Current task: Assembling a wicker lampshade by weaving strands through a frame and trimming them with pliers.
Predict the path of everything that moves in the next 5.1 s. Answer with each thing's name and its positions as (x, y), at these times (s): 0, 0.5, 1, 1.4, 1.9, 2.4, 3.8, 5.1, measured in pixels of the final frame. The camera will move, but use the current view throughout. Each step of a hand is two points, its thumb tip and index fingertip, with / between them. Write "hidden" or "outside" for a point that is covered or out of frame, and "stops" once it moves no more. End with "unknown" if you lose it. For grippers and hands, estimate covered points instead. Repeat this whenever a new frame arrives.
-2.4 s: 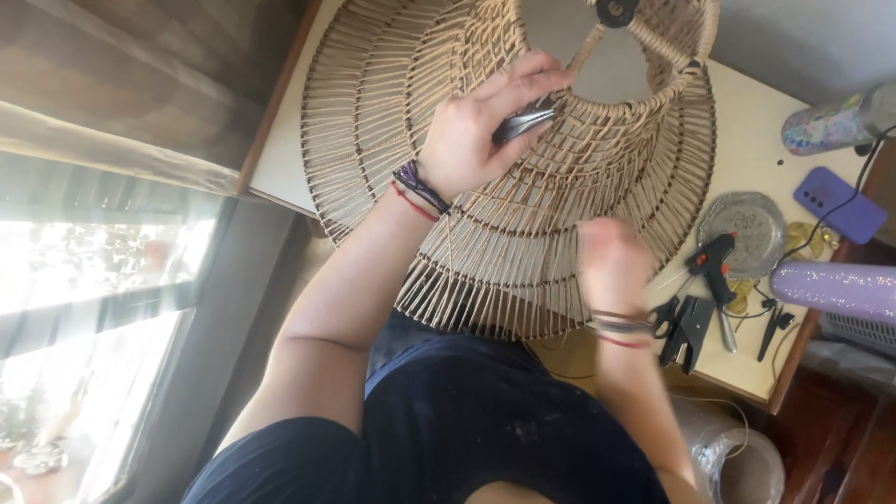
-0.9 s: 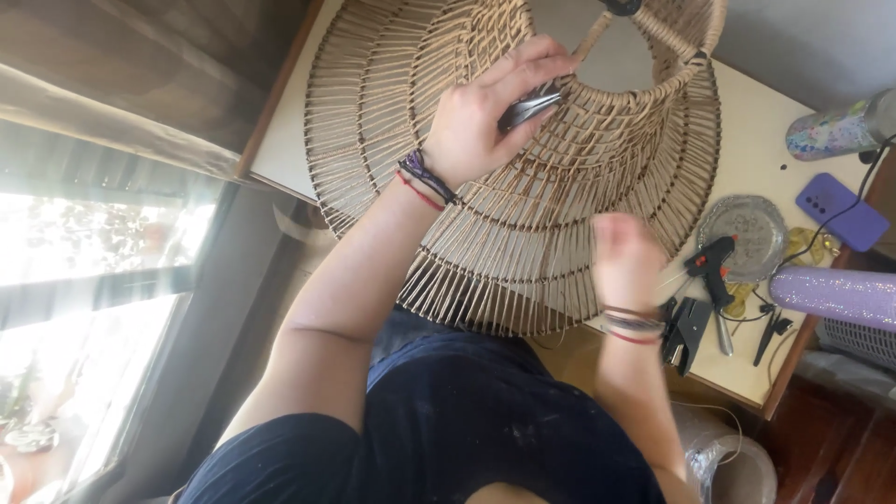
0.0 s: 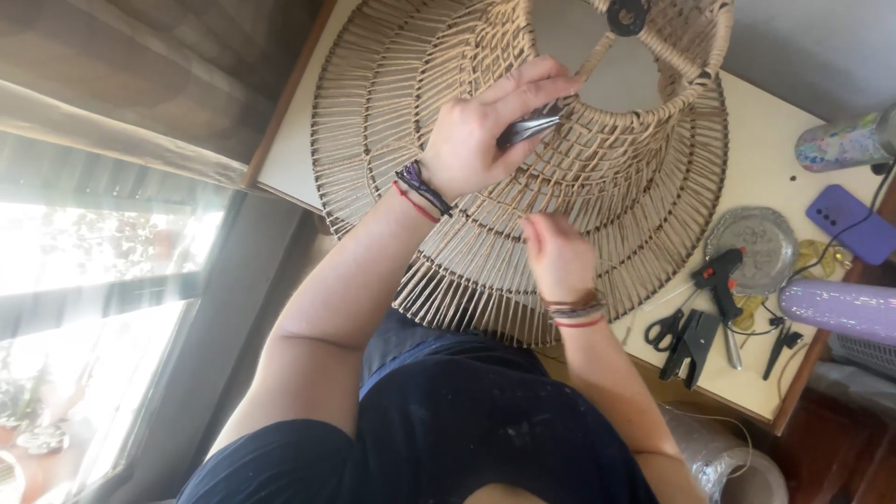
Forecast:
wicker lampshade: (535, 137) (533, 129) (526, 100) (525, 107) (518, 108) (500, 166) (492, 139) (497, 158)
yellow and black needle-nose pliers: (515, 132) (511, 129) (496, 120) (415, 182) (401, 212) (424, 250) (448, 219) (470, 191)
long loose wicker strand: (501, 206) (544, 207) (545, 220) (495, 193) (496, 199) (514, 212) (516, 203) (524, 208)
left hand: (539, 126)/(574, 83) (527, 126)/(570, 79) (526, 121)/(561, 87) (445, 183)/(446, 178) (409, 208)/(441, 165) (430, 245)/(448, 211) (447, 210)/(476, 183) (487, 183)/(487, 179)
right hand: (523, 218)/(528, 223) (607, 211)/(595, 221) (615, 241)/(601, 254) (531, 216)/(534, 225) (533, 216)/(538, 247) (557, 248)/(565, 242) (541, 216)/(559, 246) (545, 220)/(561, 249)

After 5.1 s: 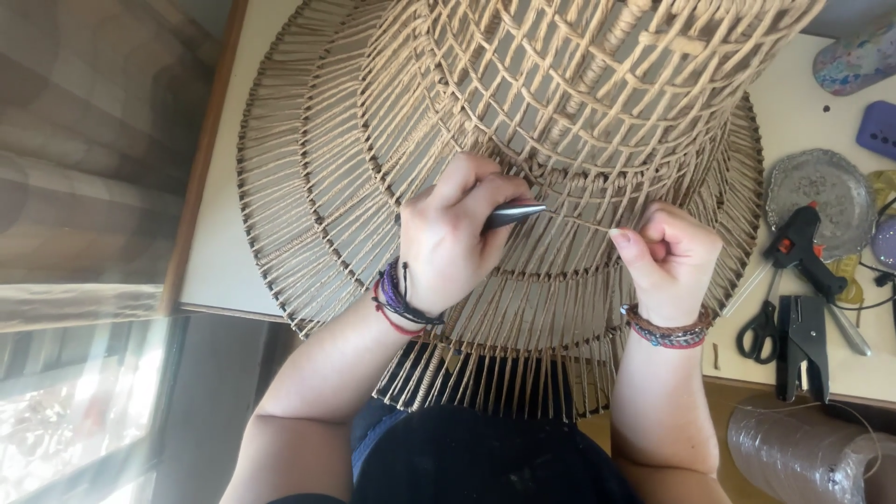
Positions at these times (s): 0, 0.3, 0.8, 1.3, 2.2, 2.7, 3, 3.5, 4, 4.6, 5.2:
wicker lampshade: (525, 154) (525, 154) (495, 150) (493, 157) (520, 159) (520, 159) (520, 159) (520, 159) (520, 159) (512, 153) (506, 146)
yellow and black needle-nose pliers: (498, 217) (443, 273) (421, 239) (421, 239) (492, 205) (462, 304) (499, 251) (517, 244) (447, 276) (417, 252) (423, 223)
long loose wicker strand: (577, 221) (560, 218) (562, 217) (575, 223) (582, 223) (570, 220) (581, 227) (582, 225) (570, 221) (580, 215) (559, 218)
left hand: (522, 196)/(521, 190) (475, 251)/(471, 257) (403, 229)/(455, 176) (422, 211)/(458, 180) (528, 184)/(509, 184) (497, 322)/(475, 304) (535, 230)/(541, 206) (516, 217)/(544, 209) (477, 250)/(487, 225) (455, 243)/(393, 180) (463, 195)/(466, 180)
right hand: (621, 229)/(654, 266) (614, 231)/(652, 270) (623, 236)/(647, 276) (633, 236)/(654, 270) (625, 227)/(646, 264) (620, 232)/(647, 268) (613, 233)/(647, 270) (619, 227)/(650, 266) (623, 230)/(644, 231) (639, 249)/(653, 240) (593, 277)/(600, 265)

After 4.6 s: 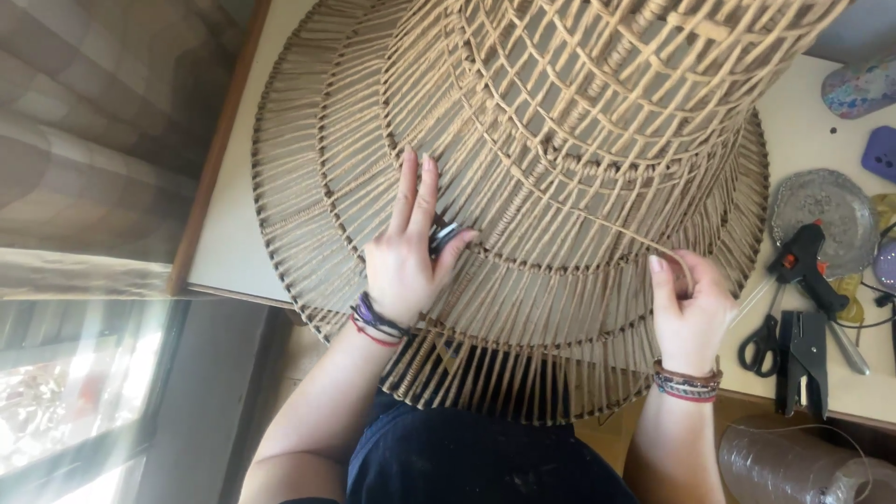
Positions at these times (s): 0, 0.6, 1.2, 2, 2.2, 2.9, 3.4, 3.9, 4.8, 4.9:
yellow and black needle-nose pliers: (441, 237) (454, 204) (476, 271) (499, 434) (425, 467) (297, 399) (302, 412) (412, 473) (443, 472) (371, 402)
long loose wicker strand: (599, 221) (578, 222) (607, 276) (603, 423) (543, 462) (435, 447) (458, 447) (490, 459) (501, 407) (496, 403)
left hand: (478, 232)/(426, 162) (497, 181)/(502, 167) (486, 251)/(513, 257) (511, 431)/(525, 420) (424, 454)/(436, 401) (298, 407)/(321, 393) (323, 405)/(312, 401) (412, 468)/(442, 423) (464, 471)/(491, 461) (367, 408)/(396, 391)
right hand: (655, 259)/(668, 253) (607, 283)/(614, 272) (689, 348)/(669, 340) (689, 454)/(684, 437) (608, 467)/(612, 457) outside outside/(590, 492) (534, 490)/(536, 473) (507, 461)/(510, 447) (592, 454)/(592, 436)

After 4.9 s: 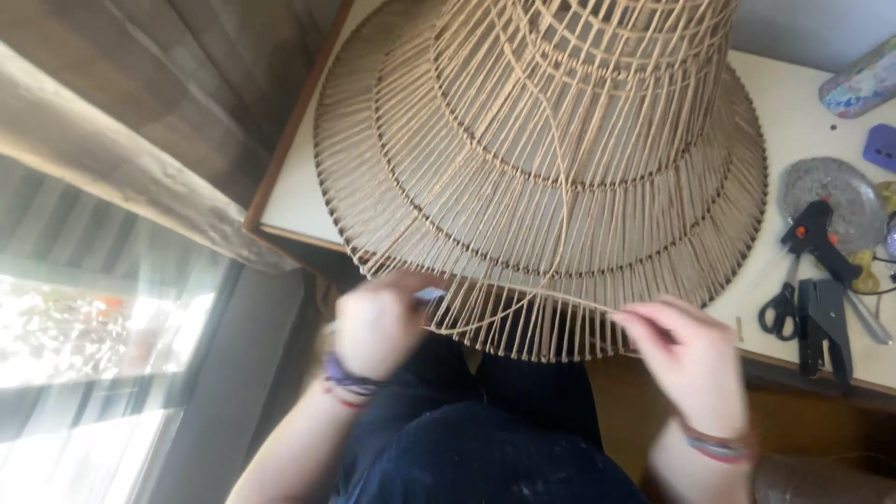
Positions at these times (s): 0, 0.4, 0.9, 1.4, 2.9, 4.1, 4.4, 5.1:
yellow and black needle-nose pliers: (423, 297) (432, 301) (392, 289) (475, 329) (456, 255) (559, 221) (549, 219) (548, 218)
long loose wicker strand: (532, 290) (535, 294) (536, 284) (524, 300) (495, 219) (518, 164) (515, 155) (510, 144)
left hand: (419, 303)/(445, 286) (431, 304)/(446, 296) (403, 297)/(405, 280) (494, 328)/(505, 298) (489, 223)/(503, 230) (497, 159)/(501, 169) (491, 148)/(494, 157) (488, 140)/(495, 151)
right hand: (619, 326)/(618, 313) (610, 326)/(607, 317) (631, 312)/(629, 314) (537, 326)/(537, 325) (509, 306)/(509, 283) (567, 262)/(542, 244) (559, 264)/(530, 237) (560, 259)/(530, 234)

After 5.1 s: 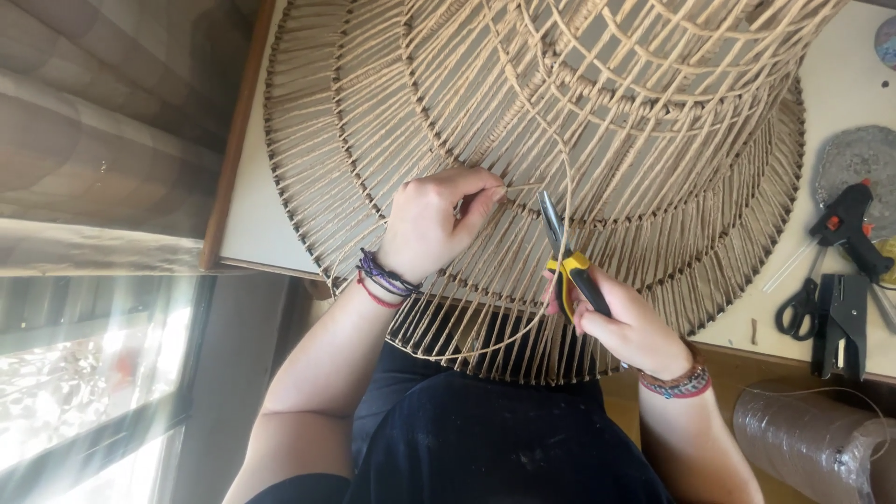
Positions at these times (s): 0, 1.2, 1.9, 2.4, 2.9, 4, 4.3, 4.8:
yellow and black needle-nose pliers: (568, 262) (596, 276) (665, 292) (615, 268) (636, 268) (654, 275) (662, 269) (710, 266)
long loose wicker strand: (524, 188) (549, 210) (586, 215) (562, 201) (569, 210) (602, 199) (601, 201) (623, 200)
left hand: (495, 184)/(505, 196) (556, 215)/(545, 232) (611, 248)/(595, 226) (575, 218)/(562, 237) (572, 223)/(531, 213) (626, 229)/(604, 244) (613, 225)/(600, 241) (619, 232)/(598, 207)
right hand: (583, 314)/(547, 282) (608, 324)/(580, 295) (680, 318)/(683, 284) (632, 320)/(596, 298) (637, 297)/(654, 265) (664, 323)/(633, 301) (677, 318)/(643, 302) (694, 280)/(701, 264)

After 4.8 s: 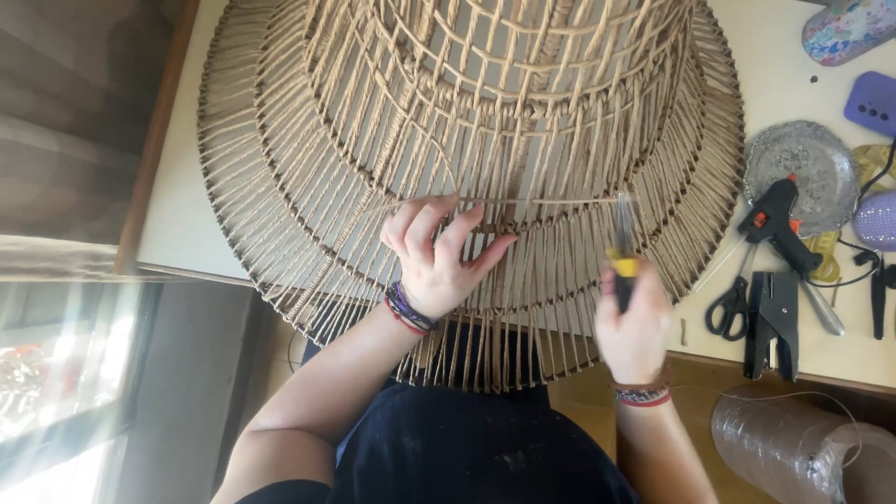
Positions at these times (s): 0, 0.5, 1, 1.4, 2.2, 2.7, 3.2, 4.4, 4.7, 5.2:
wicker lampshade: (483, 123) (476, 123) (465, 132) (501, 154) stops
yellow and black needle-nose pliers: (626, 263) (638, 254) (621, 256) (613, 321) (560, 340) (562, 327) (526, 308) (557, 307) (555, 296) (636, 299)
long loose wicker strand: (539, 200) (544, 196) (503, 196) (496, 234) (449, 224) (437, 225) (430, 208) (426, 206) (429, 205) (547, 234)
left hand: (511, 232)/(479, 208) (507, 247)/(441, 181) (473, 253)/(405, 187) (466, 300)/(447, 232) (472, 330)/(485, 314) (471, 313)/(486, 303) (464, 247)/(466, 256) (490, 248)/(488, 259) (503, 240)/(486, 255) (515, 275)/(482, 235)
right hand: (612, 278)/(617, 262) (628, 288)/(637, 248) (616, 288)/(619, 243) (619, 342)/(609, 308) (569, 355)/(550, 321) (563, 358)/(537, 321) (537, 364)/(501, 330) (573, 360)/(535, 323) (575, 348)/(530, 317) (633, 307)/(638, 295)

